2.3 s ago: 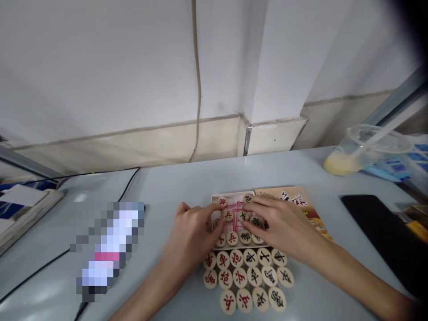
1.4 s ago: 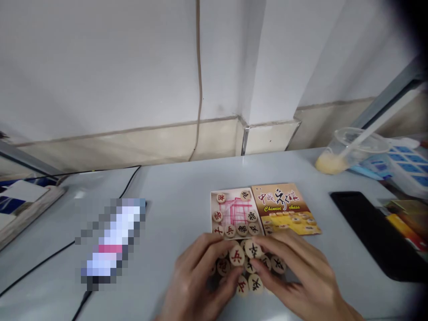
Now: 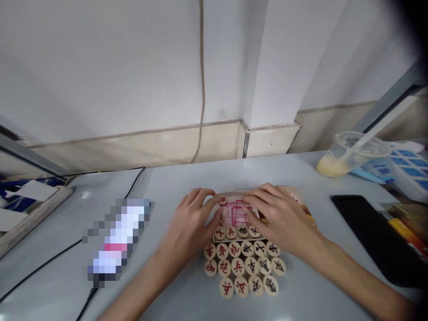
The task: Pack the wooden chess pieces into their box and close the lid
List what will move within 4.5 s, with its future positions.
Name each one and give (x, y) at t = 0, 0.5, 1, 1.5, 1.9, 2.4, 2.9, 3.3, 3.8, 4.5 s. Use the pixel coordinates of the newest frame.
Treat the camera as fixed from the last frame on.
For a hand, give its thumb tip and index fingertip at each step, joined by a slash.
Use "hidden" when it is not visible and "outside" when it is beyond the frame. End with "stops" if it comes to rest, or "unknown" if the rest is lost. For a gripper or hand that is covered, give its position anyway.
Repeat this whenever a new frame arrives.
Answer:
wooden chess piece with red 相: (223, 200) (226, 204) (226, 204) (228, 205) (225, 242) (226, 272) stops
wooden chess piece with black 炮: hidden hidden (239, 212) (240, 212) (251, 230) (268, 268) stops
wooden chess piece with black 将: (253, 218) (253, 218) (253, 218) (253, 218) (253, 218) (253, 218) (253, 218) (253, 218) (243, 213) (243, 213)
left hand: (219, 210)/(225, 202) (220, 208)/(222, 204) (224, 208)/(225, 201) (225, 209)/(227, 202) (219, 247)/(223, 236) (217, 278)/(221, 263) (210, 279)/(219, 266) (217, 225)/(223, 224) (217, 222)/(227, 214) (224, 218)/(222, 210)
right hand: (249, 209)/(243, 205) (244, 213)/(238, 212) (241, 215)/(237, 213) (243, 214)/(237, 208) (264, 241)/(256, 233) (283, 280)/(273, 273) (288, 276)/(276, 264) (259, 223)/(257, 228) (251, 220)/(242, 219) (245, 214)/(244, 210)

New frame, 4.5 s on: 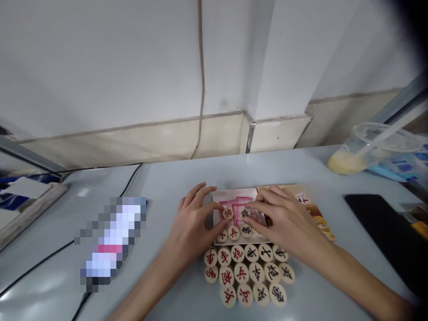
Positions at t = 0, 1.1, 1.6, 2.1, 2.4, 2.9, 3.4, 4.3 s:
wooden chess piece with red 帅: (228, 213) (232, 214) (232, 215) (234, 253) (211, 286) (213, 276) stops
wooden chess piece with black 将: (246, 213) (246, 212) (244, 213) (267, 253) (299, 285) (289, 273) stops
left hand: (225, 218)/(224, 210) (228, 218)/(229, 211) (230, 219)/(230, 212) (222, 255)/(228, 245) (199, 289)/(206, 279) (202, 283)/(204, 273) (206, 280)/(205, 265) (233, 231)/(232, 224)
right hand: (249, 215)/(247, 210) (248, 214)/(245, 210) (245, 216)/(241, 207) (276, 257)/(269, 245) (310, 288)/(302, 278) (310, 291)/(293, 288) (298, 288)/(298, 276) (249, 232)/(250, 230)

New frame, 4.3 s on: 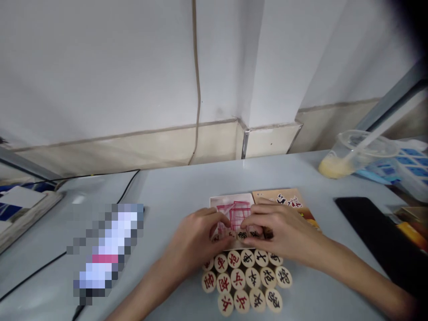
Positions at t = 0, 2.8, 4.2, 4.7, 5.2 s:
wooden chess piece with red 兵: (232, 235) (243, 301) stops
wooden chess piece with black 象: (242, 235) (259, 299) stops
wooden chess piece with red 士: (219, 241) (219, 241) (226, 233) (229, 229) (230, 226)
wooden chess piece with black 卒: (254, 232) (254, 232) (251, 230) (246, 228) (243, 224)
right hand: (246, 236)/(246, 233) (286, 288)/(274, 285) (254, 232)/(249, 227) (250, 230)/(246, 223) (246, 228)/(243, 221)

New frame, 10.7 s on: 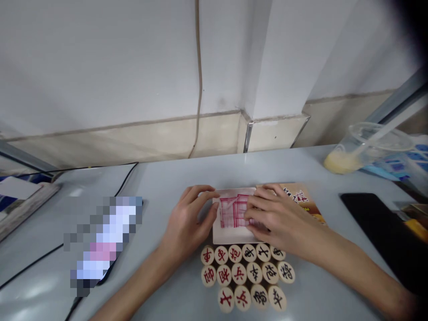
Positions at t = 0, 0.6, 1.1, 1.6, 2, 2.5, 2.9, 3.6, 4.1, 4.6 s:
left hand: (215, 204)/(222, 197) (215, 206)/(223, 195) (219, 210)/(225, 211) (220, 210)/(218, 225) (220, 210)/(216, 230) (221, 211)/(220, 224) (214, 209)/(224, 212) (216, 211)/(216, 217) (212, 206)/(226, 205) (213, 204)/(220, 199)
right hand: (248, 223)/(250, 223) (252, 217)/(255, 223) (255, 216)/(250, 200) (260, 210)/(267, 219) (259, 207)/(270, 219) (261, 209)/(272, 218) (273, 200)/(257, 207) (259, 208)/(265, 218) (260, 205)/(254, 201) (256, 204)/(252, 203)

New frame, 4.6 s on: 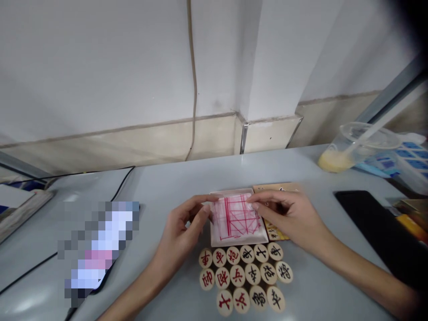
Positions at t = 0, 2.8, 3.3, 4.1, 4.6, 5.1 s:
wooden chess piece with red 帅: (207, 279) (207, 279) (207, 279) (216, 230) (215, 228) (218, 235)
wooden chess piece with black 将: (284, 272) (284, 272) (284, 272) (261, 225) (255, 226) (257, 231)

